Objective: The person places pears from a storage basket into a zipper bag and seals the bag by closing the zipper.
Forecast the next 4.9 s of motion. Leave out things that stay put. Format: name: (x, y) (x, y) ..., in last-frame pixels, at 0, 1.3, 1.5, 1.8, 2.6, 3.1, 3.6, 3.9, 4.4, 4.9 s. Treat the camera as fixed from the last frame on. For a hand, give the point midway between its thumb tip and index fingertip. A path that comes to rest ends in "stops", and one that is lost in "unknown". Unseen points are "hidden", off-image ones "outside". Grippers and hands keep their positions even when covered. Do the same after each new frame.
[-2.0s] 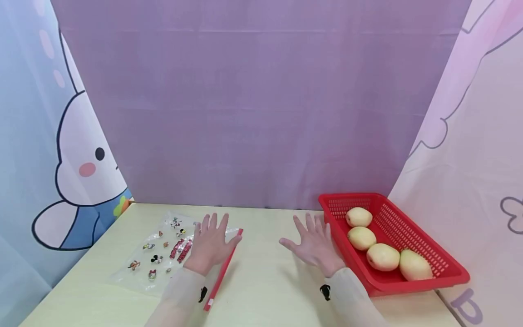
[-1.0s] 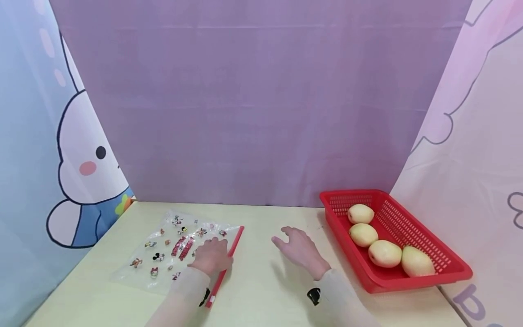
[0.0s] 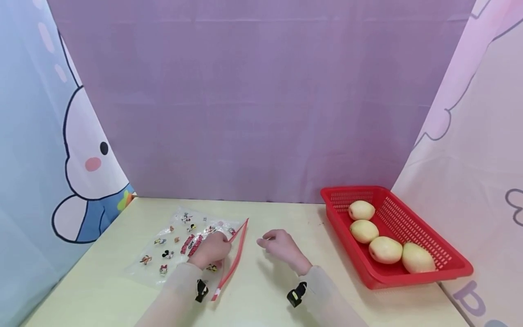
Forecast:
clear printed zipper bag with red seal: (188, 250) (199, 251) (203, 250) (212, 251) (240, 237) (243, 229) (250, 221) (253, 219) (258, 218) (259, 222)
left hand: (227, 246) (239, 245) (241, 241) (245, 232) (243, 211) (238, 200) (233, 193) (230, 189) (241, 197) (249, 190)
right hand: (258, 241) (245, 249) (248, 247) (253, 243) (268, 224) (280, 214) (291, 206) (297, 203) (299, 197) (296, 195)

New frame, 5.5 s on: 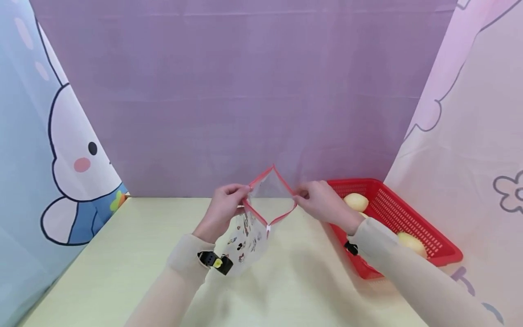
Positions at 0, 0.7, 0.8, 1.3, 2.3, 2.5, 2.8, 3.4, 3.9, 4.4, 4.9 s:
pale yellow pear: (359, 224) (359, 224) (359, 224) (359, 224) (359, 224) (356, 226) (355, 224) (354, 224) (355, 217) (356, 209) (354, 201)
right hand: (292, 201) (323, 200) (327, 197) (335, 194) (343, 217) (345, 219) (347, 219) (342, 220) (343, 212) (344, 204) (342, 195)

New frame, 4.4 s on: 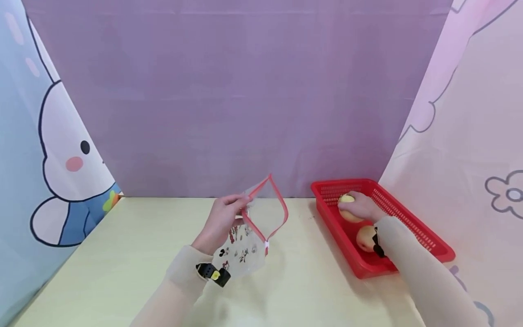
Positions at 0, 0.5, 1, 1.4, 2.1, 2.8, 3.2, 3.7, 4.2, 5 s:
pale yellow pear: (351, 209) (349, 202) (342, 196) (332, 195) (311, 195) (283, 200) (277, 209) (274, 215) (258, 246) (232, 245)
right hand: (339, 204) (338, 196) (333, 189) (323, 188) (303, 188) (274, 192) (265, 205) (264, 217) (265, 210) (284, 194)

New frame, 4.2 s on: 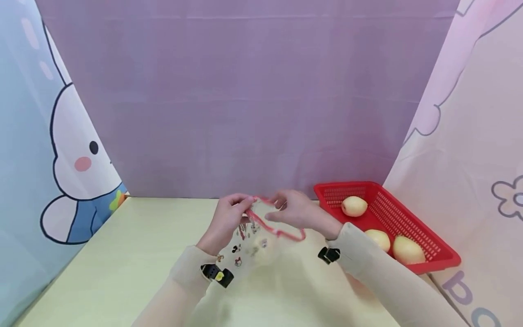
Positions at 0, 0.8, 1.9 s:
pale yellow pear: (260, 247) (234, 245) (234, 245)
right hand: (267, 211) (286, 195) unknown

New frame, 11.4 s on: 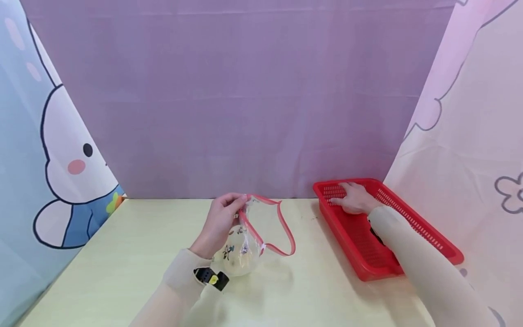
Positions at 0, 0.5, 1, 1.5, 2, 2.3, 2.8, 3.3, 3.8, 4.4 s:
pale yellow pear: hidden (352, 208) (355, 209) (354, 214) (357, 219) (355, 215) (355, 211) (348, 203) (338, 195) (318, 198)
right hand: (334, 194) (341, 198) (348, 202) (343, 208) (344, 214) (342, 210) (342, 207) (337, 197) (328, 189) (311, 191)

